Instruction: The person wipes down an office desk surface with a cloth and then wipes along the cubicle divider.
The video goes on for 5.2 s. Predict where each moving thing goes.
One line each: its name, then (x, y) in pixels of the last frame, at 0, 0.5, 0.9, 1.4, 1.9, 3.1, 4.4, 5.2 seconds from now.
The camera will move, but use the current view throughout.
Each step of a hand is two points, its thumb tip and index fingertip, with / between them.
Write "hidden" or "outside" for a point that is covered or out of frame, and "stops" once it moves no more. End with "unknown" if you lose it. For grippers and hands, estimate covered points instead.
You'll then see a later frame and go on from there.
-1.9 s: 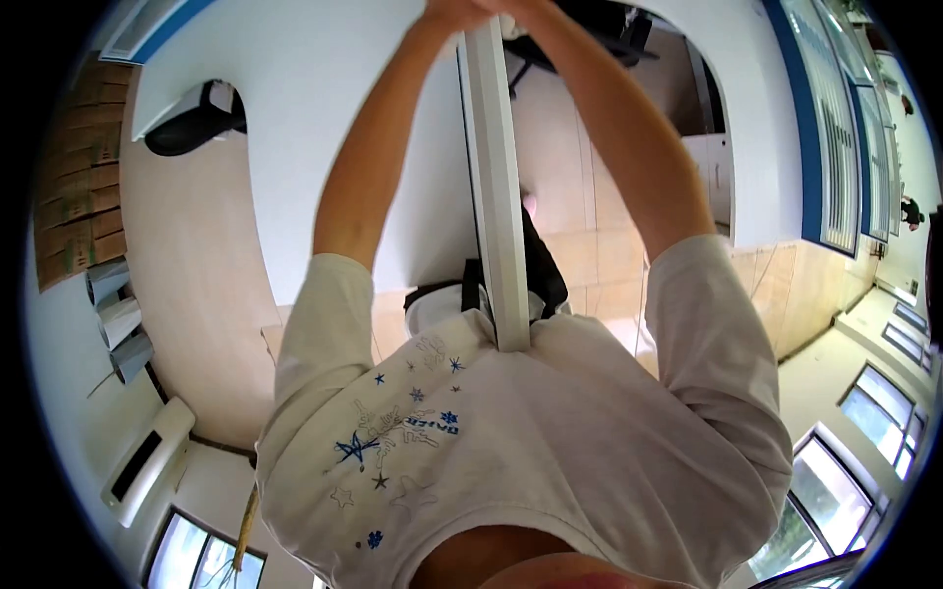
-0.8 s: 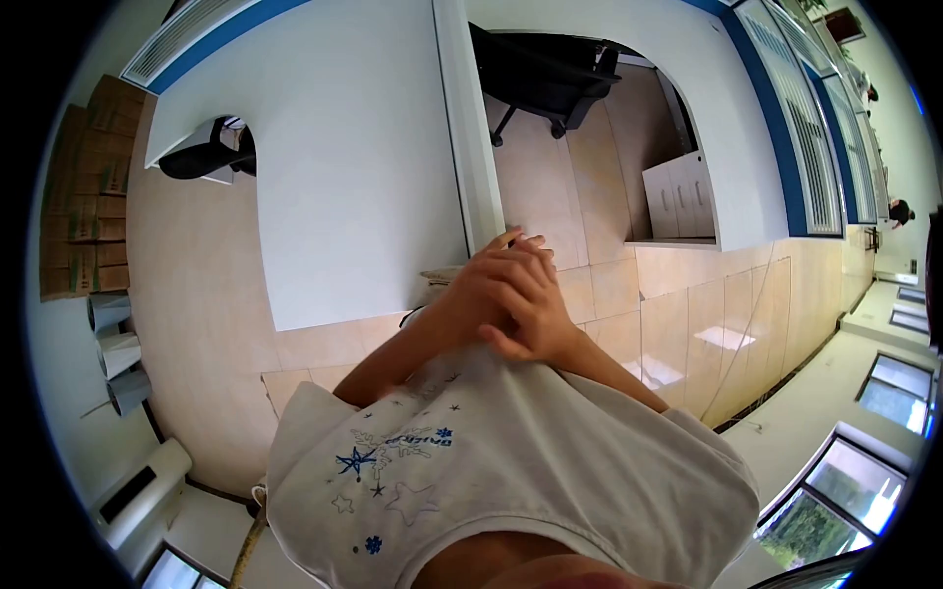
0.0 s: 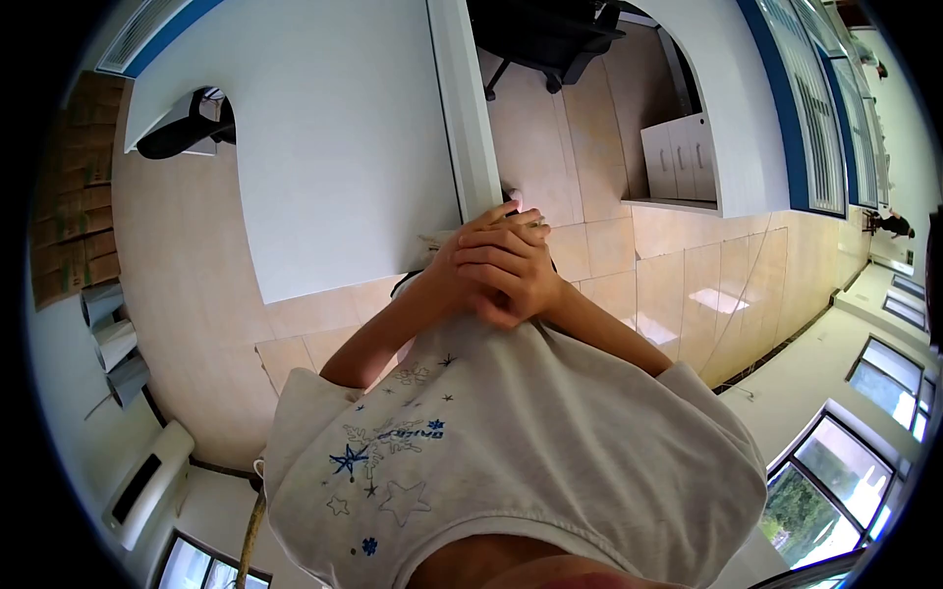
beige cleaning cloth: (442, 244) (529, 171) (435, 108) (526, 94) (441, 243) (420, 20) (410, 100) (505, 10)
left hand: (515, 261)/(526, 245) (505, 211)/(514, 196) (468, 82)/(474, 67) (481, 94)/(477, 84) (512, 282)/(516, 266) outside (490, 124)/(487, 114) outside
right hand: (475, 291)/(465, 270) (473, 228)/(459, 211) (433, 56)/(423, 46) (451, 84)/(436, 72) (483, 281)/(468, 245) outside (465, 98)/(445, 68) outside

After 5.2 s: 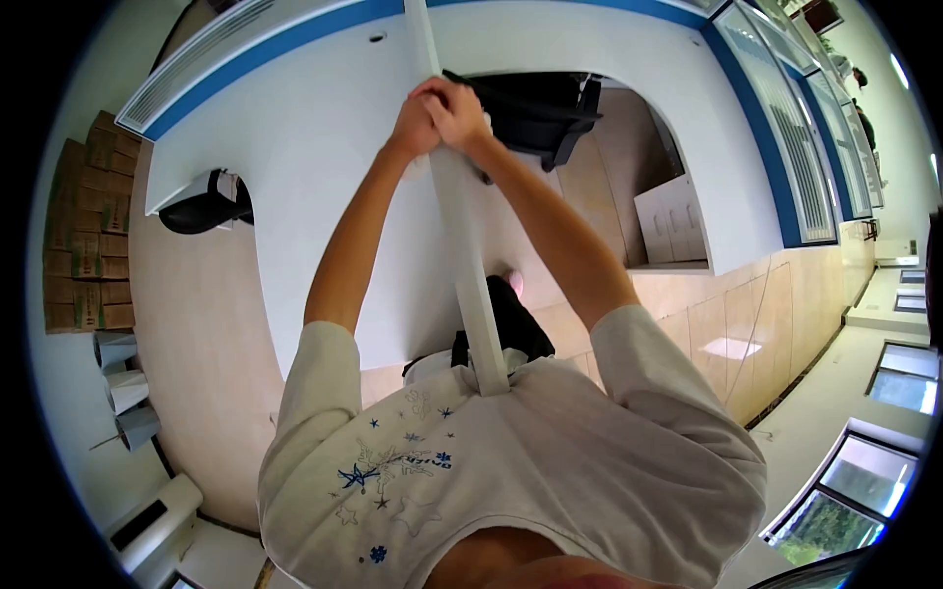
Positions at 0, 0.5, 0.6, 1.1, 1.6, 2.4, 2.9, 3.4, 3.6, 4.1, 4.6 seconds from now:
beige cleaning cloth: (483, 124) (423, 292) (430, 326) (430, 331) (415, 172) (422, 318) (449, 367) (453, 348) (452, 345) (422, 277) (449, 182)
left hand: (449, 113)/(452, 103) (489, 273)/(491, 251) (501, 319)/(501, 301) (508, 344)/(507, 333) (458, 136)/(456, 130) (498, 310)/(498, 299) (522, 400)/(524, 384) (520, 390)/(520, 376) (518, 385)/(521, 372) (491, 286)/(494, 270) (450, 165)/(456, 157)
right hand: (426, 99)/(418, 97) (468, 292)/(452, 272) (477, 336)/(462, 313) (476, 344)/(460, 314) (436, 114)/(425, 106) (480, 321)/(467, 298) (494, 408)/(484, 387) (490, 398)/(481, 384) (494, 391)/(487, 375) (475, 277)/(463, 266) (445, 139)/(434, 133)

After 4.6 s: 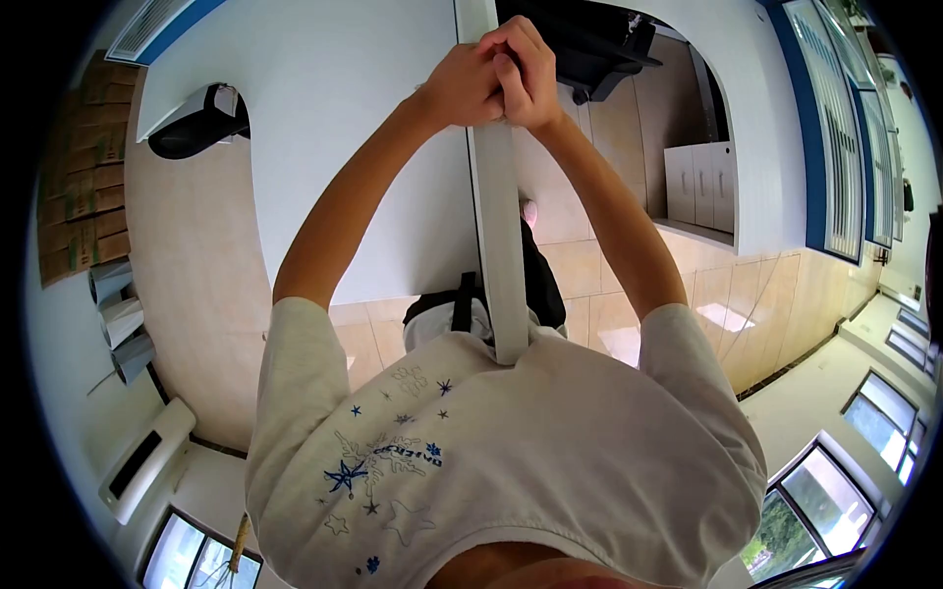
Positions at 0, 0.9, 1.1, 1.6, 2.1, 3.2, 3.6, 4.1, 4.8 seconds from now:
beige cleaning cloth: (494, 112) (427, 86) (444, 198) (514, 313) (510, 307) (494, 110) (484, 22) (494, 68) (519, 340)
left hand: (495, 90)/(504, 82) (513, 95)/(517, 84) (530, 215)/(534, 199) (528, 325)/(506, 276) (519, 318)/(489, 263) (472, 94)/(481, 62) (460, 7)/outside (463, 57)/(471, 30) (507, 341)/(505, 289)
right hand: (499, 59)/(485, 50) (525, 87)/(525, 65) (534, 208)/(536, 174) (524, 340)/(536, 280) (515, 330)/(525, 269) (513, 116)/(500, 69) (495, 18)/outside (505, 75)/(509, 38) (532, 364)/(536, 302)

